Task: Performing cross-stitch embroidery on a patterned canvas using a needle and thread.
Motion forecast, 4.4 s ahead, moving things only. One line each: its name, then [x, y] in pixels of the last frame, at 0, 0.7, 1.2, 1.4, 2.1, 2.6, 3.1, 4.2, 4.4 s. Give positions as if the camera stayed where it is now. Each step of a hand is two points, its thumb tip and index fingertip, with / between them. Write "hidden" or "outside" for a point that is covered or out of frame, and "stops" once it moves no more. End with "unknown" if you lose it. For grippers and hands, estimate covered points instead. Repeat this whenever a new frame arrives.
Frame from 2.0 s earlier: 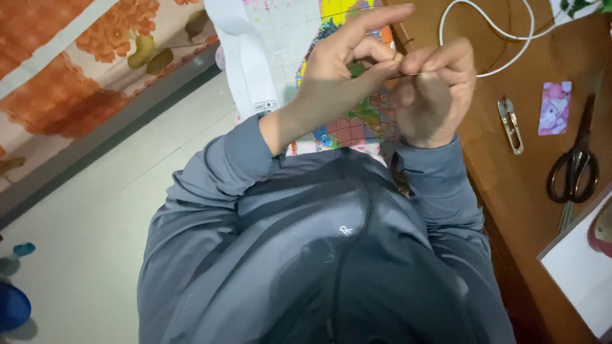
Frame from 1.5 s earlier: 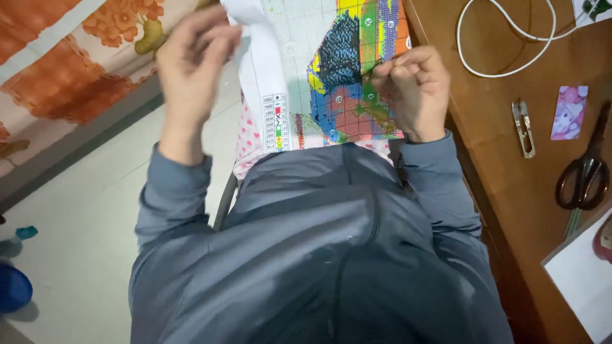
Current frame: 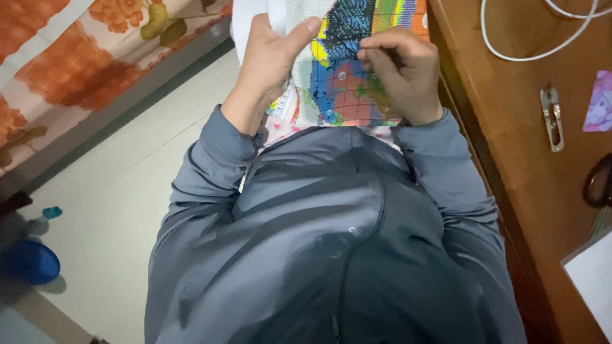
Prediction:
needle with dark thread: [358, 48] [332, 44] [331, 36] [330, 37] [332, 36] [345, 37] stops
left hand: [315, 26]/[316, 9] [316, 30]/[315, 20] [317, 33]/[315, 11] [318, 33]/[316, 14] [320, 34]/[318, 15] [334, 38]/[332, 22] [334, 37]/[332, 21] [334, 37]/[332, 17] [335, 37]/[332, 15]
right hand: [369, 48]/[364, 46] [344, 45]/[340, 41] [347, 36]/[338, 31] [346, 36]/[337, 31] [348, 36]/[338, 32] [363, 39]/[354, 29] [365, 35]/[353, 27] [362, 29]/[352, 26] [361, 29]/[352, 25]

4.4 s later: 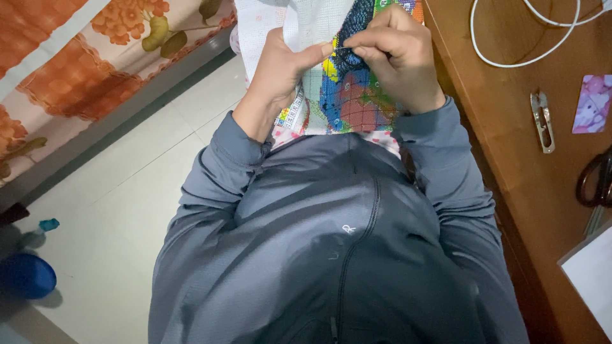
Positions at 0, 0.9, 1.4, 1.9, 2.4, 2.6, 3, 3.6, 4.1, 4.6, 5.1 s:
needle with dark thread: [341, 48] [339, 49] [331, 51] [325, 48] [402, 10] [433, 8] [461, 20] [345, 50] stops
right hand: [356, 42]/[348, 39] [349, 43]/[349, 43] [348, 52]/[343, 53] [336, 41]/[330, 49] [409, 8]/[401, 6] outside [465, 34]/[475, 17] [357, 43]/[353, 43] stops

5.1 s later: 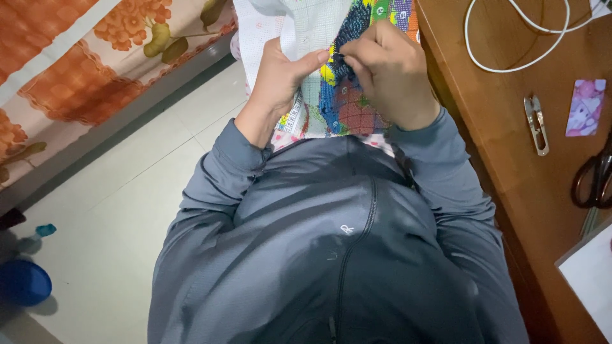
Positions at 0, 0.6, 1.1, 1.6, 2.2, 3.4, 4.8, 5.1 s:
needle with dark thread: [338, 54] [339, 52] [339, 52] [339, 52] [327, 52] [403, 18] [346, 50] [393, 51]
right hand: [350, 50]/[347, 48] [358, 45]/[346, 45] [358, 45]/[345, 45] [356, 45]/[343, 46] [329, 54]/[334, 51] [418, 8]/[413, 8] [364, 47]/[356, 43] [411, 50]/[404, 46]

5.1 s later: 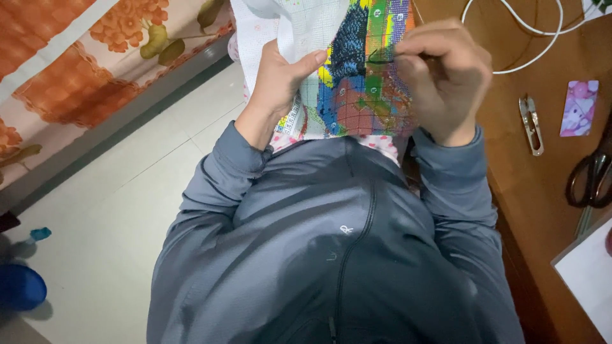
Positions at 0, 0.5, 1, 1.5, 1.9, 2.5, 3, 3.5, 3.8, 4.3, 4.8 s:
needle with dark thread: [390, 53] [359, 113] [344, 53] [338, 55] stops
right hand: [408, 51]/[401, 47] [383, 117]/[365, 120] [359, 47]/[354, 46] [353, 55]/[346, 51] [350, 57]/[342, 51] [353, 57]/[342, 51] [355, 46]/[346, 46] stops

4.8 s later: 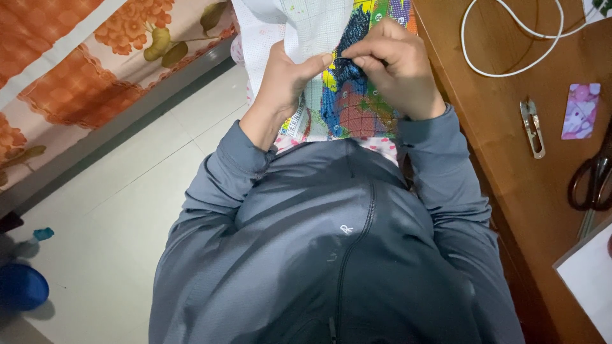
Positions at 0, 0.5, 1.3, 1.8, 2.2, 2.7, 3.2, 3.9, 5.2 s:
needle with dark thread: [339, 57] [329, 58] [364, 44] [395, 31] [443, 32] [401, 67] [340, 54] stops
right hand: [355, 53]/[344, 51] [336, 60]/[334, 51] [327, 60]/[315, 60] [402, 28]/[401, 22] [461, 30]/[463, 23] [406, 64]/[403, 64] [352, 56]/[345, 48] [354, 55]/[345, 49] [352, 51]/[346, 51]

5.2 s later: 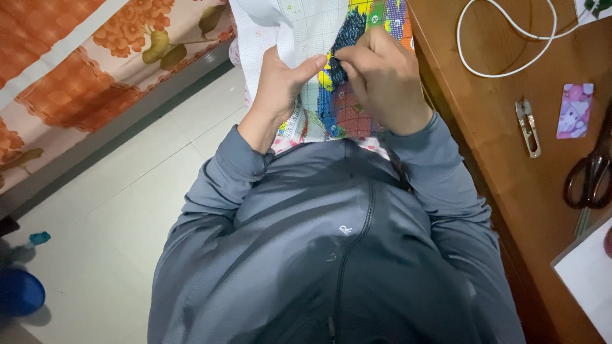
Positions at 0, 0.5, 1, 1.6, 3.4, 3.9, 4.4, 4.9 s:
right hand: [348, 54]/[343, 54] [353, 51]/[341, 49] [351, 51]/[339, 49] [353, 50]/[340, 51] [587, 320]/[576, 317] [351, 60]/[353, 49] [341, 58]/[337, 49] [348, 48]/[340, 60]

